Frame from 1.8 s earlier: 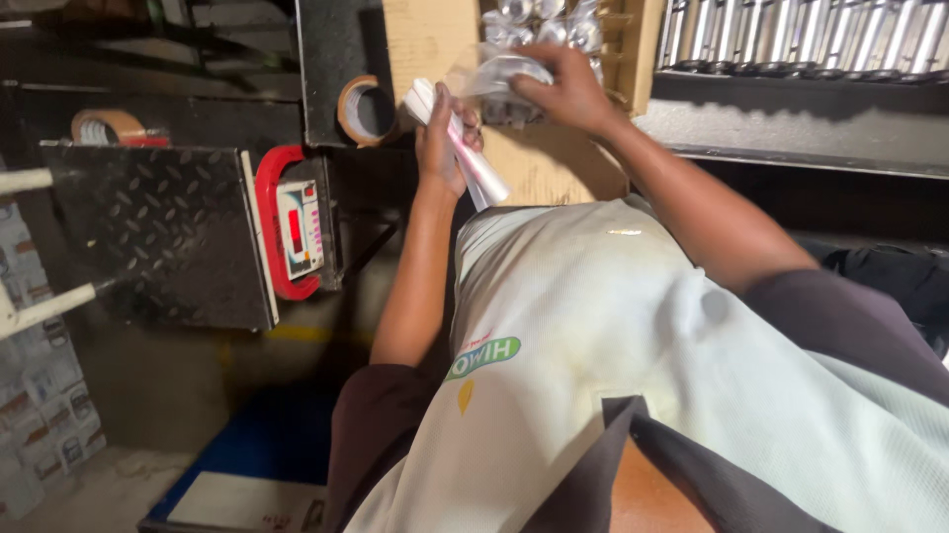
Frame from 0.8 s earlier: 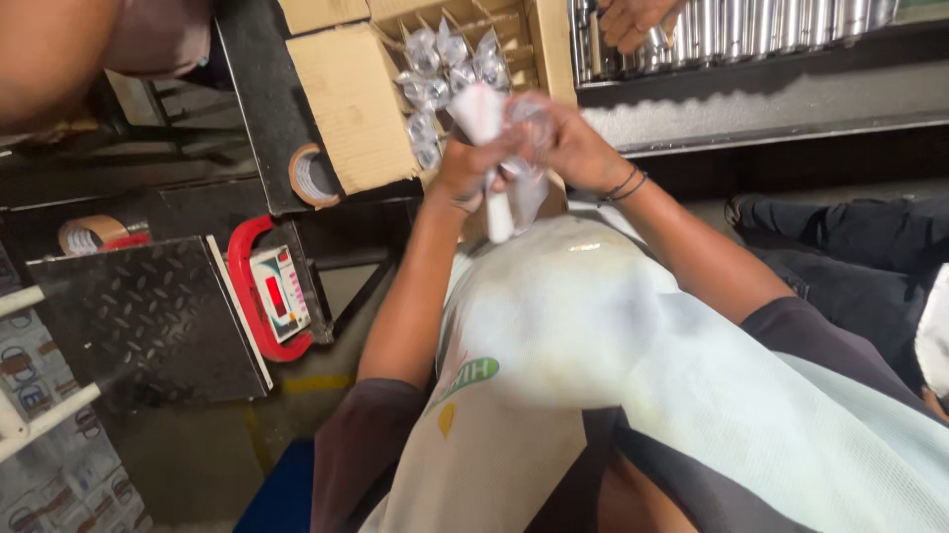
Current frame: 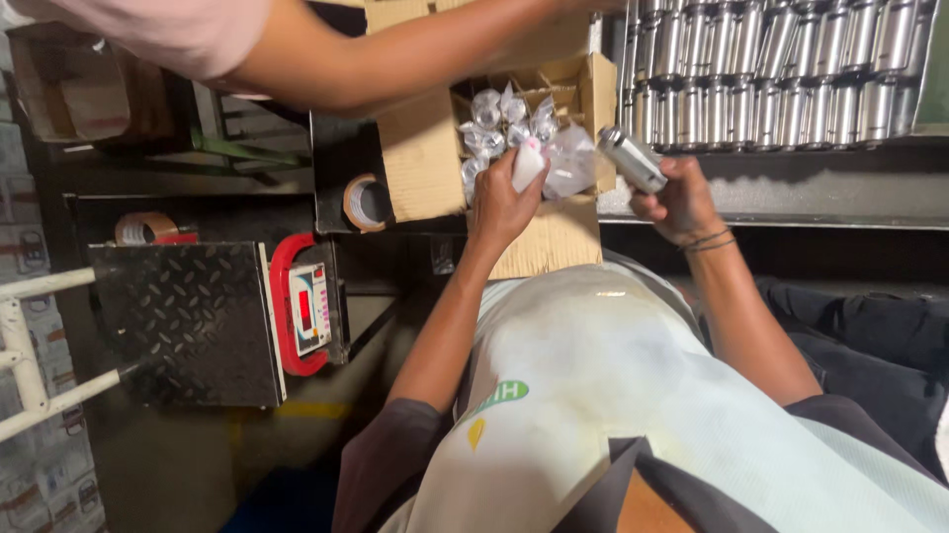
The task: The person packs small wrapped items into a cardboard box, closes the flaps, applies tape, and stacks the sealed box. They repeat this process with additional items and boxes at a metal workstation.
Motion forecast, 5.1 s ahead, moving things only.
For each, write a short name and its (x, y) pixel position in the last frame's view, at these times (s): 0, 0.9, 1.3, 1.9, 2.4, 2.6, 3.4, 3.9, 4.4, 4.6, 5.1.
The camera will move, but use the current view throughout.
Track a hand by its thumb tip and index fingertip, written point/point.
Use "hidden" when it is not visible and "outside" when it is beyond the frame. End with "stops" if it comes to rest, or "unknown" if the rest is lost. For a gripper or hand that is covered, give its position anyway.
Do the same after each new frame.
bundle of plastic bags: (526, 166) (457, 248) (457, 255) (498, 218) (500, 176) (499, 177) (551, 198) (456, 241) (457, 214) (434, 212) (521, 162)
steel bottle: (633, 160) (455, 135) (458, 137) hidden hidden hidden hidden hidden hidden hidden hidden
clear plastic bag: (568, 160) (451, 138) (455, 138) hidden hidden hidden hidden hidden hidden hidden hidden
steel bottle: hidden hidden hidden hidden (711, 120) (705, 121) (595, 163) (493, 157) (467, 119) (463, 126) (463, 126)
clear plastic bag: hidden hidden hidden (503, 164) (543, 179) (549, 180) (533, 129) (483, 150) (468, 122) stops
left hand: (545, 168)/(534, 154) (457, 206)/(459, 215) (457, 215)/(460, 219) (483, 183)/(486, 173) (532, 180)/(521, 173) (522, 175)/(504, 177) (558, 199)/(559, 171) (454, 192)/(465, 206) (470, 192)/(457, 191) (445, 182)/(441, 170) (538, 169)/(520, 163)
right hand: (669, 162)/(636, 167) (443, 136)/(454, 128) (447, 152)/(446, 132) (524, 158)/(535, 164) (612, 173)/(625, 139) (668, 151)/(724, 120) (619, 168)/(609, 181) (494, 136)/(491, 149) (464, 143)/(450, 117) (455, 134)/(456, 110) (566, 181)/(579, 151)

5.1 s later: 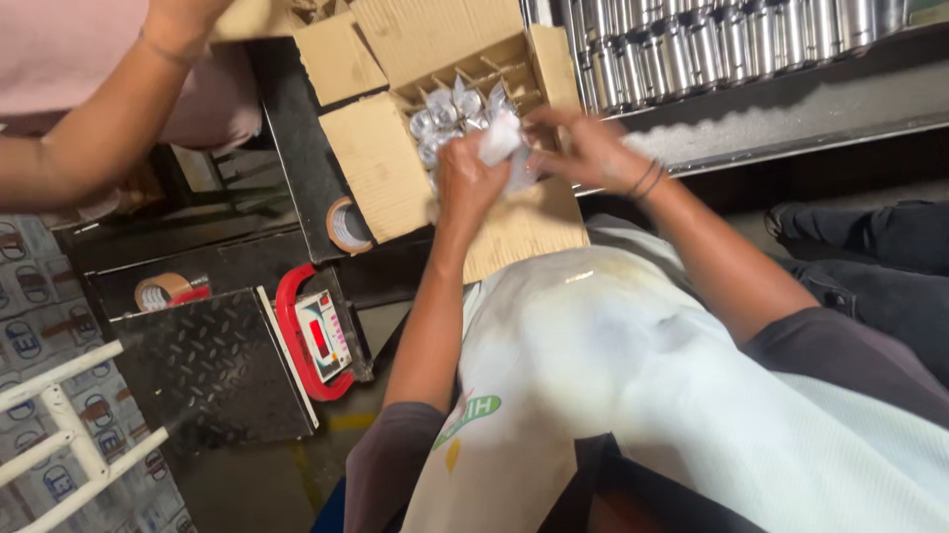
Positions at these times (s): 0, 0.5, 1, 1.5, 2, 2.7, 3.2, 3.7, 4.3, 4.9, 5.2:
bundle of plastic bags: (495, 145) (469, 149) (468, 223) (460, 243) (484, 182) (488, 156) (450, 227) (462, 229) (507, 143) (485, 131) (519, 150)
steel bottle: hidden hidden (531, 217) (484, 137) hidden hidden hidden hidden hidden hidden hidden
clear plastic bag: (520, 160) (515, 139) (518, 211) (483, 138) hidden hidden hidden hidden hidden hidden hidden
steel bottle: hidden hidden hidden hidden hidden (609, 119) (453, 120) (417, 94) stops
clear plastic bag: hidden hidden hidden hidden (545, 158) (522, 155) (443, 121) (417, 94) stops
steel bottle: hidden hidden hidden hidden hidden hidden hidden hidden hidden (600, 32) (539, 129)
clear plastic bag: hidden hidden hidden hidden hidden hidden hidden hidden (533, 147) (540, 107) (531, 136)
left hand: (513, 149)/(495, 146) (493, 139)/(476, 144) (476, 185)/(483, 180) (451, 213)/(460, 205) (508, 147)/(507, 145) (512, 148)/(498, 134) (438, 179)/(448, 186) (456, 197)/(461, 189) (525, 148)/(516, 148) (508, 126)/(489, 126) (520, 153)/(515, 136)

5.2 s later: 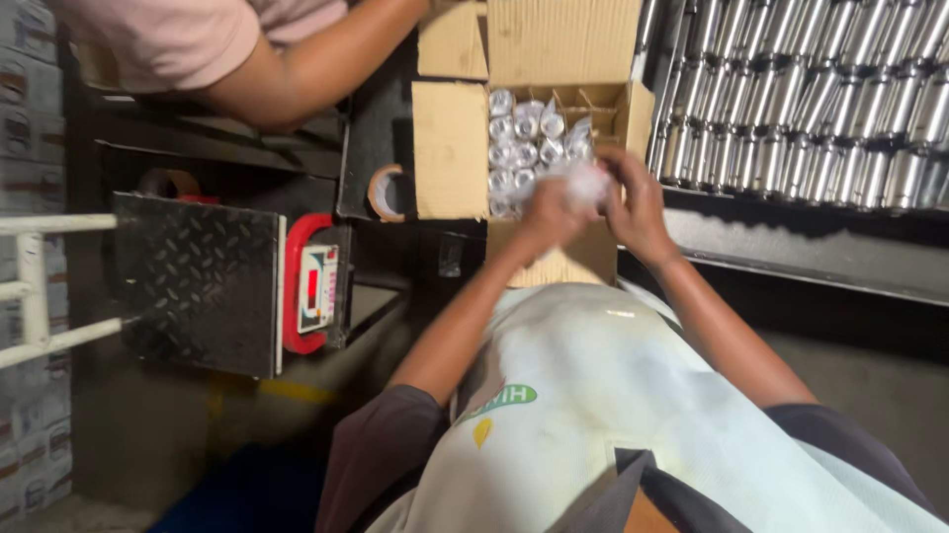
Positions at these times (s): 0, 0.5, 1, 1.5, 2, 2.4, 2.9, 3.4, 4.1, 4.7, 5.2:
bundle of plastic bags: (575, 190) (484, 242) (461, 252) (487, 254) (523, 212) (556, 214) (534, 170) (543, 190) (493, 246) (512, 205) (565, 184)
steel bottle: (601, 178) (520, 89) (514, 115) (527, 105) stops
clear plastic bag: (590, 181) (514, 93) (512, 117) (527, 105) stops
steel bottle: hidden hidden hidden hidden hidden hidden (817, 102) (633, 183) (551, 90) (554, 101) (554, 101)
clear plastic bag: hidden hidden hidden hidden (578, 183) (636, 209) (589, 141) (602, 136) (546, 93) (554, 101) (554, 101)
clear plastic bag with red mark: hidden hidden hidden hidden hidden hidden hidden hidden hidden (534, 194) (589, 190)
left hand: (576, 193)/(576, 176) (492, 205)/(495, 210) (471, 218)/(466, 223) (490, 231)/(499, 223) (549, 175)/(556, 176) (600, 191)/(589, 190) (562, 174)/(545, 170) (577, 179)/(572, 175) (505, 200)/(507, 201) (518, 178)/(523, 171) (593, 170)/(582, 172)
right hand: (597, 197)/(590, 167) (506, 95)/(512, 75) (498, 96)/(512, 85) (523, 101)/(532, 87) (595, 181)/(598, 184) (649, 193)/(651, 193) (730, 130)/(777, 116) (667, 180)/(655, 189) (533, 97)/(542, 77) (555, 169)/(556, 152) (609, 179)/(603, 177)

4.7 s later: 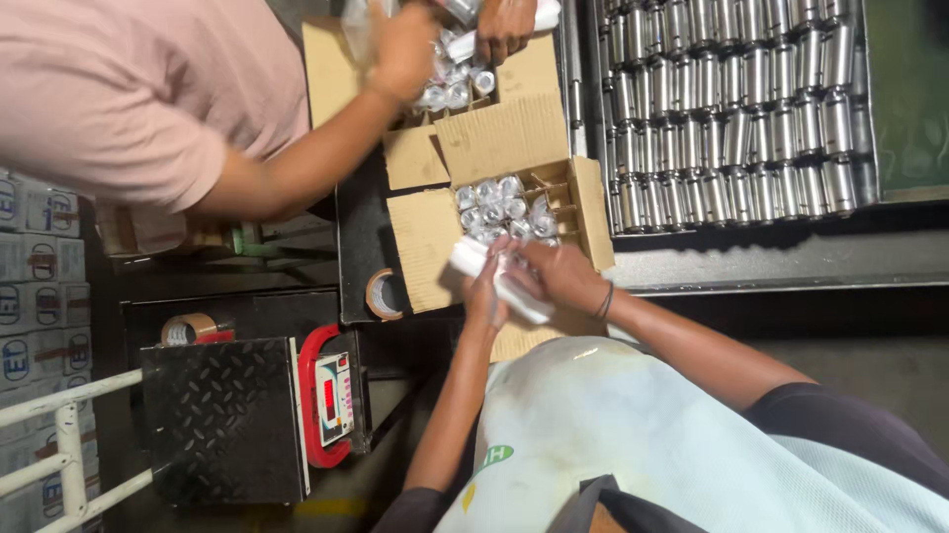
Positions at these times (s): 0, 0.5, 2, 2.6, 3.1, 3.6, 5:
bundle of plastic bags: (500, 280) (542, 252) (572, 263) (522, 249) (530, 266) (497, 315) (520, 252)
steel bottle: hidden hidden hidden (706, 196) (572, 269) (537, 183) (531, 179)
clear plastic bag with red mark: (516, 266) (565, 252) (644, 215) (562, 236) (561, 257) (534, 184) (531, 179)
left hand: (499, 256)/(502, 247) (563, 235)/(554, 238) (600, 256)/(580, 244) (544, 245)/(530, 247) (544, 242)/(547, 240) (503, 275)/(503, 275) (537, 249)/(525, 246)
right hand: (528, 242)/(526, 228) (578, 240)/(573, 239) (672, 214)/(676, 201) (695, 216)/(715, 220) (578, 260)/(567, 243) (519, 182)/(518, 154) (660, 160)/(690, 150)

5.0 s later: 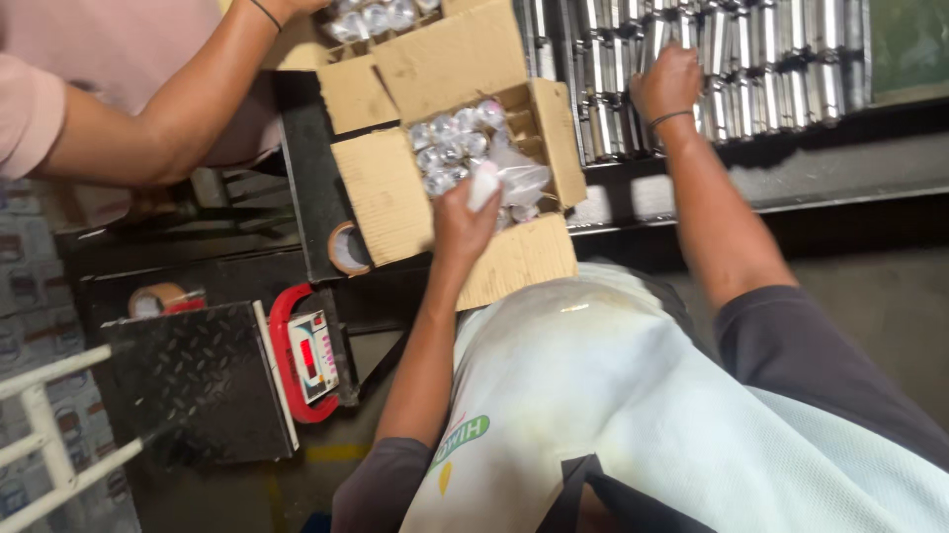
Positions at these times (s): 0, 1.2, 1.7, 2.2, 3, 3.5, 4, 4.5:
bundle of plastic bags: (482, 190) (480, 253) (503, 191) (493, 185) (498, 229) (493, 242) (511, 209) (485, 186)
steel bottle: (657, 47) (504, 135) (496, 131) stops
clear plastic bag: (519, 170) (504, 135) (496, 131) stops
steel bottle: hidden hidden hidden (685, 35) (575, 206) (568, 177) hidden hidden
clear plastic bag: hidden hidden (558, 191) (510, 174) (562, 204) (567, 178) hidden hidden
clear plastic bag: hidden hidden hidden hidden hidden hidden (571, 207) (527, 177)
left hand: (500, 185)/(488, 183) (480, 225)/(487, 219) (531, 173)/(527, 174) (506, 188)/(494, 184) (506, 185)/(515, 189) (494, 214)/(501, 207) (535, 182)/(529, 175) (508, 183)/(491, 185)
right hand: (633, 75)/(665, 61) (499, 133)/(523, 107) (566, 179)/(573, 174) (652, 64)/(708, 30) (569, 198)/(555, 185) (566, 185)/(565, 160) (570, 188)/(571, 175) (632, 74)/(673, 48)

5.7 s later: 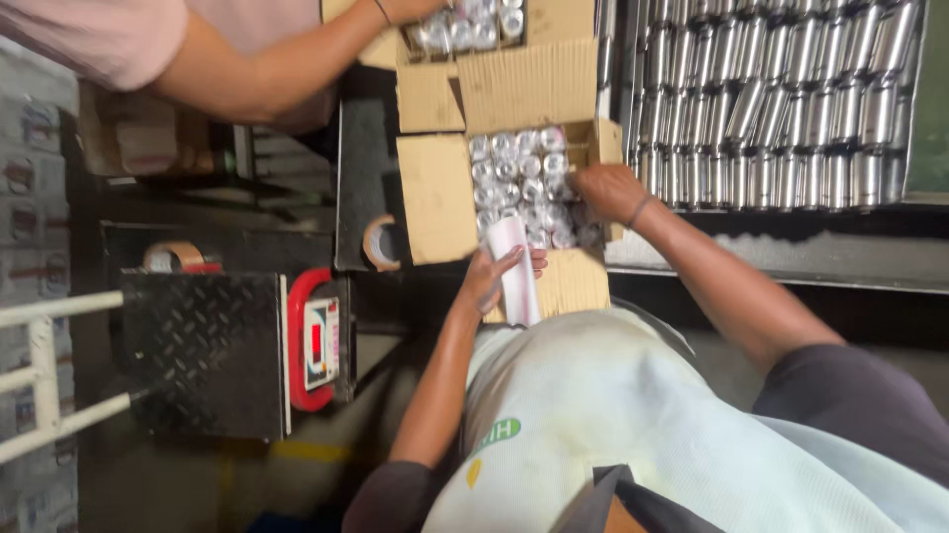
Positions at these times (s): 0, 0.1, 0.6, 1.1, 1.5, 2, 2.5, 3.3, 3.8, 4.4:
bundle of plastic bags: (513, 269) (505, 256) (585, 208) (560, 192) (567, 201) (553, 214) (566, 235) (508, 261) (503, 268) (559, 246)
steel bottle: (744, 114) (744, 114) (744, 114) (744, 114) (744, 114) (737, 107) (602, 199) (589, 176) (578, 178) (581, 190)
clear plastic bag: hidden hidden (585, 250) (601, 257) (588, 250) (576, 190) (558, 166) (583, 177) (577, 178) (581, 190)
left hand: (522, 248)/(527, 237) (517, 235)/(521, 226) (602, 216)/(595, 205) (586, 220)/(579, 208) (600, 204)/(588, 200) (560, 223)/(552, 210) (565, 237)/(567, 204) (520, 227)/(516, 229) (518, 244)/(520, 234) (579, 222)/(578, 216)
right hand: (583, 208)/(577, 192) (561, 221)/(558, 204) (607, 226)/(605, 184) (613, 249)/(594, 200) (597, 223)/(593, 177) (707, 124)/(736, 125) (644, 207)/(618, 214) (581, 195)/(581, 173) (565, 187)/(569, 183) (609, 246)/(616, 201)

